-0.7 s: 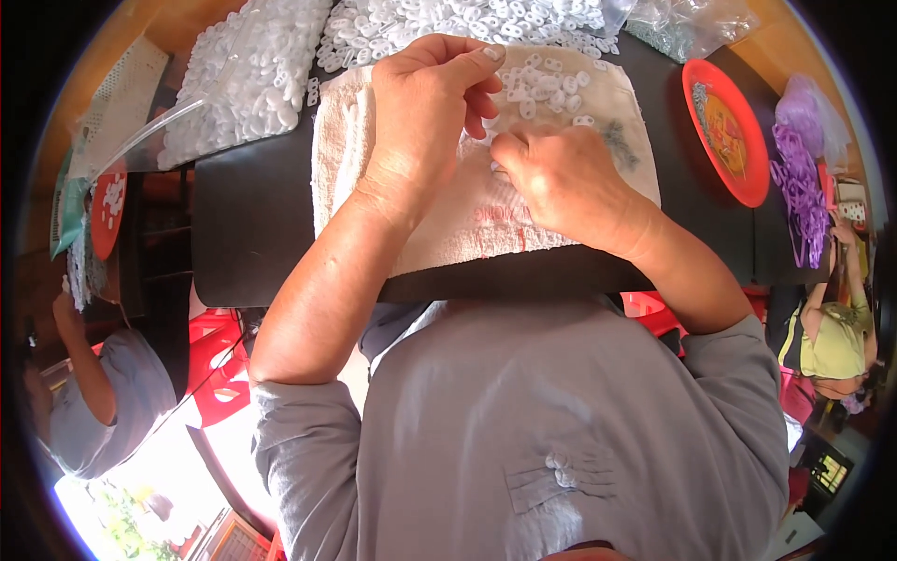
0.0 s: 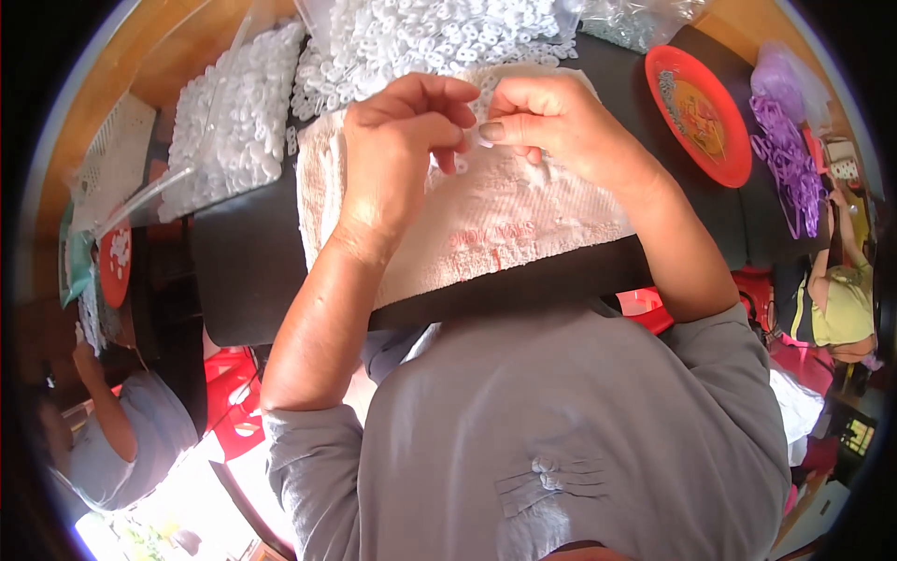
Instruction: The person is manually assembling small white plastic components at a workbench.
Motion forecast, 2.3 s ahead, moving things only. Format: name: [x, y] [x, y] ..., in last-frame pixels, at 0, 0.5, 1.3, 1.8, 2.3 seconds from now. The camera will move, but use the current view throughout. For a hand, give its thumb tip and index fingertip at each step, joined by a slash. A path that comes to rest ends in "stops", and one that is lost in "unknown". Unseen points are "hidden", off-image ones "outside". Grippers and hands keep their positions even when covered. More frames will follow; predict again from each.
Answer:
small white plastic component: [484, 139] [497, 117] [480, 131] [191, 46] hidden
left hand: [457, 114]/[466, 96] [498, 138]/[489, 106] [508, 149]/[480, 131] [207, 52]/[188, 55] [413, 138]/[414, 129]
right hand: [486, 136]/[507, 144] [500, 106]/[514, 128] [493, 116]/[498, 135] [531, 62]/[522, 81] [572, 61]/[562, 75]

